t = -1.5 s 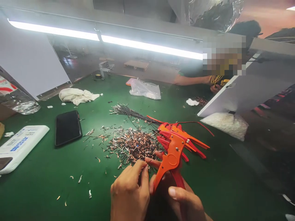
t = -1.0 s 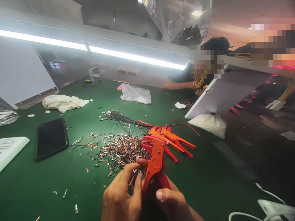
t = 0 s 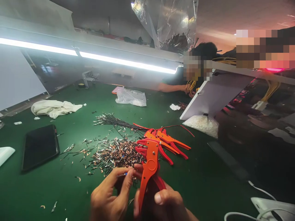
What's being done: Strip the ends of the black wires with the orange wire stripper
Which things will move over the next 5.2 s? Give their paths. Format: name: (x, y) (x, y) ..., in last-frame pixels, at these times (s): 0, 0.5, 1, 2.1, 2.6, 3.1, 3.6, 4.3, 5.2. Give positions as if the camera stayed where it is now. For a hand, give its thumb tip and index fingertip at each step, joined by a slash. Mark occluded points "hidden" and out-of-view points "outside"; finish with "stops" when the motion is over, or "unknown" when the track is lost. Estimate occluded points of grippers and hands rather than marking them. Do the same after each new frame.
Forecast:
orange wire stripper: (151, 166) (151, 175) (152, 175) (148, 187) (150, 190) (152, 183) (150, 184) (148, 188) (149, 187)
short black wire with blue sleeve: (126, 174) (114, 177) (112, 171) (108, 171) (109, 172) (115, 171) (118, 169) (119, 172) (121, 172)
left hand: (130, 172)/(130, 174) (124, 171)/(122, 174) (122, 165)/(120, 172) (116, 166)/(116, 176) (118, 169)/(116, 178) (113, 163)/(119, 176) (117, 168)/(119, 178) (117, 172)/(119, 177) (118, 170)/(121, 177)
right hand: (158, 201)/(137, 166) (158, 203)/(134, 186) (160, 207)/(134, 190) outside/(132, 211) outside/(141, 220) (154, 212)/(145, 214) (155, 214)/(145, 214) (155, 215)/(140, 218) (149, 214)/(145, 219)

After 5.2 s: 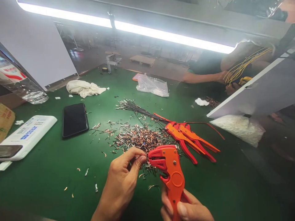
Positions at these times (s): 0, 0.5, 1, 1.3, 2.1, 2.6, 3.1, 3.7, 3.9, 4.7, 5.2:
orange wire stripper: (176, 180) (171, 177) (174, 180) (179, 167) (156, 176) (160, 175) (160, 175) (160, 175) (160, 175) (160, 175) (157, 176)
short black wire with blue sleeve: (146, 158) (143, 157) (141, 156) (137, 153) hidden hidden hidden hidden hidden (159, 163) (148, 156)
left hand: (145, 156)/(146, 162) (141, 155)/(142, 163) (142, 155)/(143, 160) (138, 152)/(140, 156) (143, 159)/(148, 163) (152, 170)/(158, 176) (154, 170)/(158, 179) (156, 169)/(159, 177) (159, 170)/(160, 179) (156, 166)/(157, 169) (153, 155)/(143, 145)
right hand: (178, 208)/(169, 209) (177, 204)/(170, 207) (187, 220)/(163, 207) (194, 191)/(165, 179) (161, 184)/(159, 167) (166, 174)/(159, 169) (167, 172)/(162, 173) (171, 165)/(165, 167) (172, 164)/(166, 167) (176, 155)/(171, 150) (165, 182)/(165, 167)

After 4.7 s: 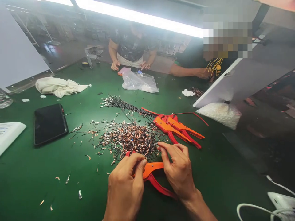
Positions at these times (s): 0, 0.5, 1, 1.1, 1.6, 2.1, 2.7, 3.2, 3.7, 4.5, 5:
orange wire stripper: (148, 171) (146, 172) (144, 171) (144, 172) (161, 155) (161, 155) (159, 159) (161, 158) (157, 169) (155, 162) (159, 163)
short black wire with blue sleeve: (146, 160) (133, 154) (123, 151) (120, 151) (124, 150) (128, 153) (133, 160) (137, 164) (139, 166) (141, 163) (134, 158)
left hand: (142, 163)/(144, 165) (137, 153)/(129, 143) (128, 153)/(124, 150) (122, 154)/(119, 151) (122, 155)/(123, 150) (127, 157)/(128, 155) (129, 161)/(135, 173) (129, 163)/(133, 189) (135, 160)/(132, 190) (139, 158)/(134, 183) (132, 150)/(131, 174)
right hand: (163, 148)/(158, 144) (153, 177)/(152, 162) (164, 189)/(157, 172) (165, 190)/(159, 174) (186, 189)/(159, 180) (169, 190)/(149, 173) (164, 193)/(147, 177) (164, 194)/(149, 175) (159, 204)/(145, 191) (152, 180)/(150, 190) (159, 192)/(143, 180)

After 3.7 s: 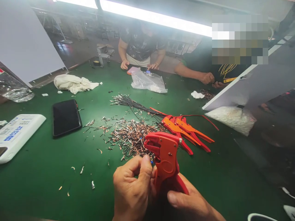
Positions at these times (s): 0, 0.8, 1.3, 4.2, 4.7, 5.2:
orange wire stripper: (167, 167) (165, 161) (169, 161) (169, 176) (170, 171) (180, 159)
short black wire with blue sleeve: (152, 163) (152, 160) (147, 155) (137, 156) (138, 153) (134, 146)
left hand: (149, 156)/(146, 184) (151, 155)/(146, 178) (146, 146)/(143, 169) (137, 144)/(132, 169) (137, 144)/(136, 168) (134, 145)/(131, 160)
right hand: (173, 200)/(157, 187) (165, 177)/(160, 187) (172, 189)/(154, 176) (176, 214)/(166, 214) (175, 207)/(168, 205) (181, 182)/(164, 166)

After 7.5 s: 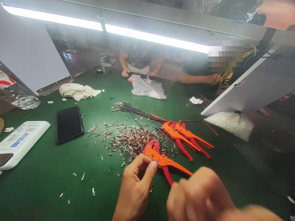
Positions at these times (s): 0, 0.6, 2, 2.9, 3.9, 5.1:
short black wire with blue sleeve: (154, 163) (148, 161) (151, 162) (149, 162) (141, 156) (139, 152)
left hand: (158, 162)/(154, 174) (148, 163)/(146, 169) (147, 163)/(152, 168) (148, 164)/(149, 175) (142, 157)/(142, 159) (142, 155)/(138, 159)
right hand: (210, 220)/(205, 214) (167, 156)/(162, 152) (158, 160)/(154, 163) (171, 149)/(167, 149) (166, 149)/(164, 146) (171, 176)/(172, 163)

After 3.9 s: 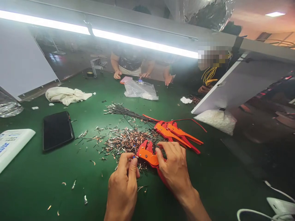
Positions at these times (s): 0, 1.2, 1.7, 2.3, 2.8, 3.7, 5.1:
orange wire stripper: (154, 160) (158, 159) (158, 151) (152, 161) (152, 163) (148, 171) (147, 172)
short black wire with blue sleeve: (135, 158) (131, 154) (127, 154) (129, 160) (135, 163) (139, 165) (139, 169)
left hand: (135, 159)/(135, 161) (134, 156)/(132, 161) (128, 156)/(127, 161) (125, 157)/(130, 175) (132, 157)/(132, 185) (139, 158)/(137, 186) (138, 161)/(135, 189)
right hand: (158, 149)/(157, 146) (164, 175)/(166, 162) (173, 187)/(152, 167) (159, 188)/(143, 175) (155, 199)/(144, 175) (150, 195)/(143, 197) (148, 194)/(141, 201)

